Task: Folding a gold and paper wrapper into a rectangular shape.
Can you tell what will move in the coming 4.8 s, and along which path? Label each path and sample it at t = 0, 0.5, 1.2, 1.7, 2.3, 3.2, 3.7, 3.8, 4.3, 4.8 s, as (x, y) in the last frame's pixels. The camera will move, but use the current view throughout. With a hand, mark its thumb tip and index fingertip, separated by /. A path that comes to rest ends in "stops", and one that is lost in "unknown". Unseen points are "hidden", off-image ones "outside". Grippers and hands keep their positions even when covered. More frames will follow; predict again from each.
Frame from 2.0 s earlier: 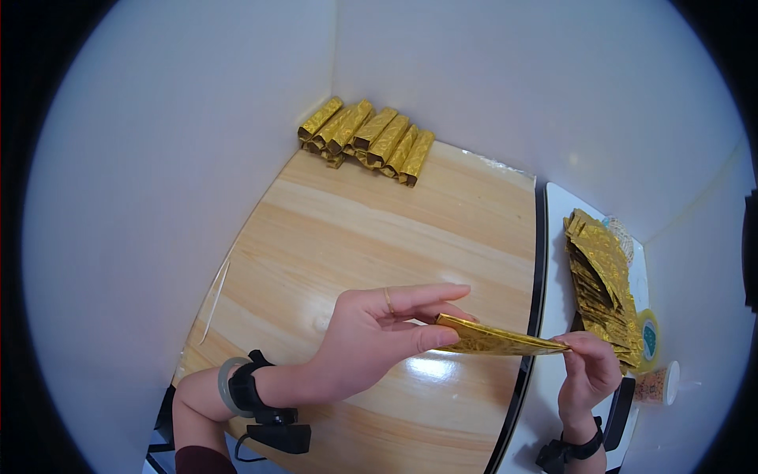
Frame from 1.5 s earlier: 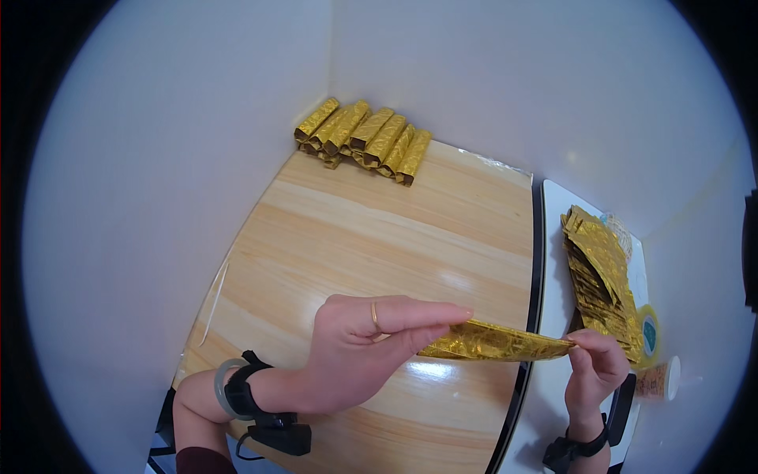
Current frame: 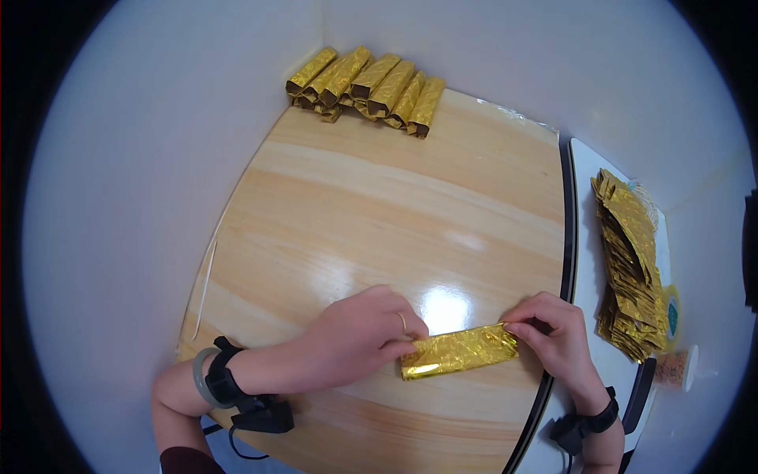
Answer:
gold foil paper wrapper: (459, 351) (459, 353) (459, 353) (468, 350) (470, 348) (463, 351) (462, 344) (459, 346) (458, 362) (455, 373)
left hand: (410, 345)/(418, 332) (403, 347)/(441, 346) (410, 347)/(468, 346) (418, 350)/(486, 328) (417, 348)/(484, 323) (424, 382)/(467, 359) (415, 385)/(451, 361) (418, 387)/(454, 362) (425, 417)/(453, 376) (429, 431)/(452, 390)
right hand: (509, 329)/(508, 320) (510, 329)/(513, 321) (506, 349)/(504, 337) (448, 443)/(422, 378) (433, 446)/(416, 370) (572, 330)/(499, 276) (441, 440)/(461, 346) (454, 426)/(473, 337) (503, 358)/(501, 335) (498, 375)/(508, 362)

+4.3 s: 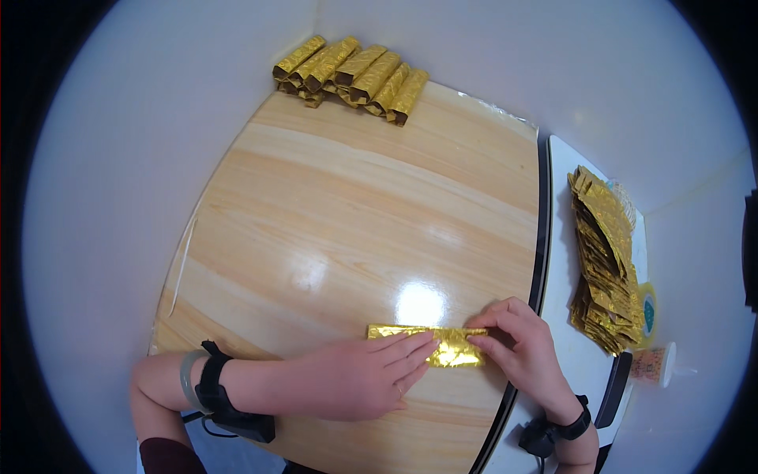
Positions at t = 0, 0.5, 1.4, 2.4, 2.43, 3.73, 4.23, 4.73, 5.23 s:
left hand: (397, 402)/(424, 361) (400, 416)/(423, 375) (404, 432)/(429, 375) (403, 436)/(436, 379) (402, 436)/(434, 379) (369, 435)/(419, 372) (371, 430)/(420, 373) (372, 430)/(420, 375) (362, 426)/(403, 370)
right hand: (474, 344)/(472, 321) (469, 360)/(480, 348) (471, 350)/(476, 339) (472, 350)/(484, 332) (468, 352)/(481, 326) (430, 435)/(428, 350) (435, 448)/(451, 351) (451, 434)/(461, 343) (462, 430)/(464, 343)

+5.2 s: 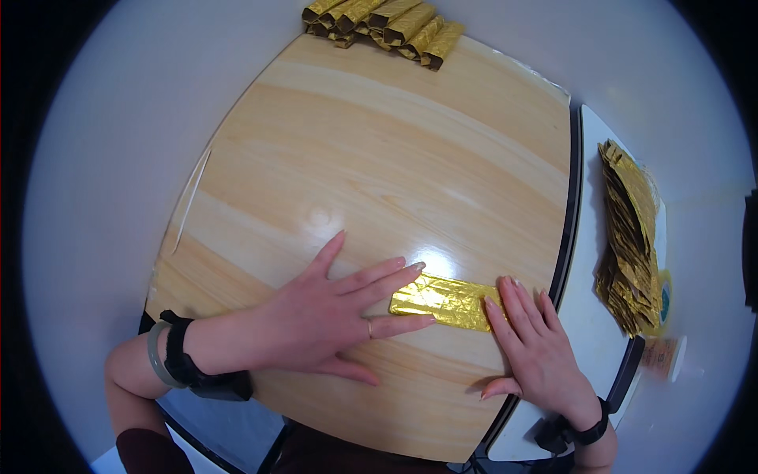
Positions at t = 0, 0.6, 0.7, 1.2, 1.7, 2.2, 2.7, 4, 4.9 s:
gold foil paper wrapper: (448, 302) (451, 299) (450, 300) (464, 303) (450, 303) (453, 304) (453, 324) (448, 307) (449, 317)
left hand: (372, 383)/(424, 322) (378, 342)/(411, 315) (395, 338)/(423, 313) (419, 318)/(433, 304) (386, 308)/(431, 291) (394, 300)/(424, 278) (384, 343)/(392, 330) (384, 329)/(402, 313) (382, 338)/(404, 323)
right hand: (476, 397)/(488, 300) (483, 396)/(495, 299) (484, 396)/(494, 300) (424, 400)/(461, 293) (479, 379)/(502, 295) (511, 328)/(507, 289) (506, 356)/(514, 320) (497, 347)/(506, 333) (507, 348)/(511, 333)

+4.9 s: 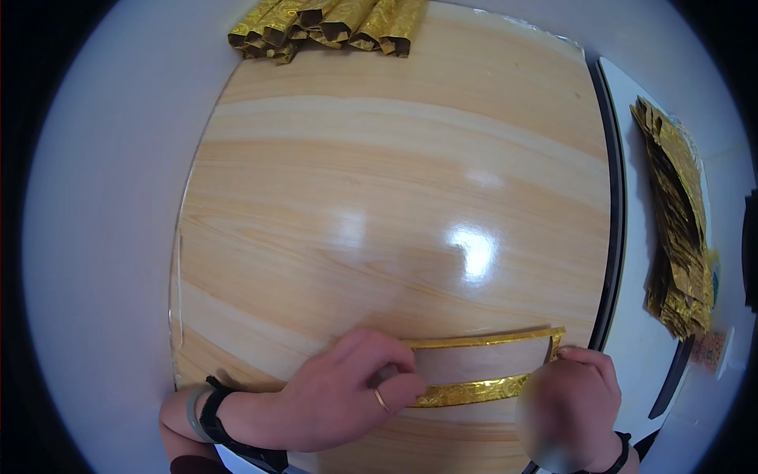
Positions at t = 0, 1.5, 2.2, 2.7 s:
gold foil paper wrapper: (476, 369) (476, 362) (472, 357) (479, 352)
left hand: (404, 400)/(423, 390) (405, 434)/(418, 398) (395, 424)/(409, 395) (383, 425)/(398, 389)
right hand: (544, 387)/(547, 378) (479, 449)/(492, 403) (485, 462)/(520, 380) (494, 459)/(530, 376)

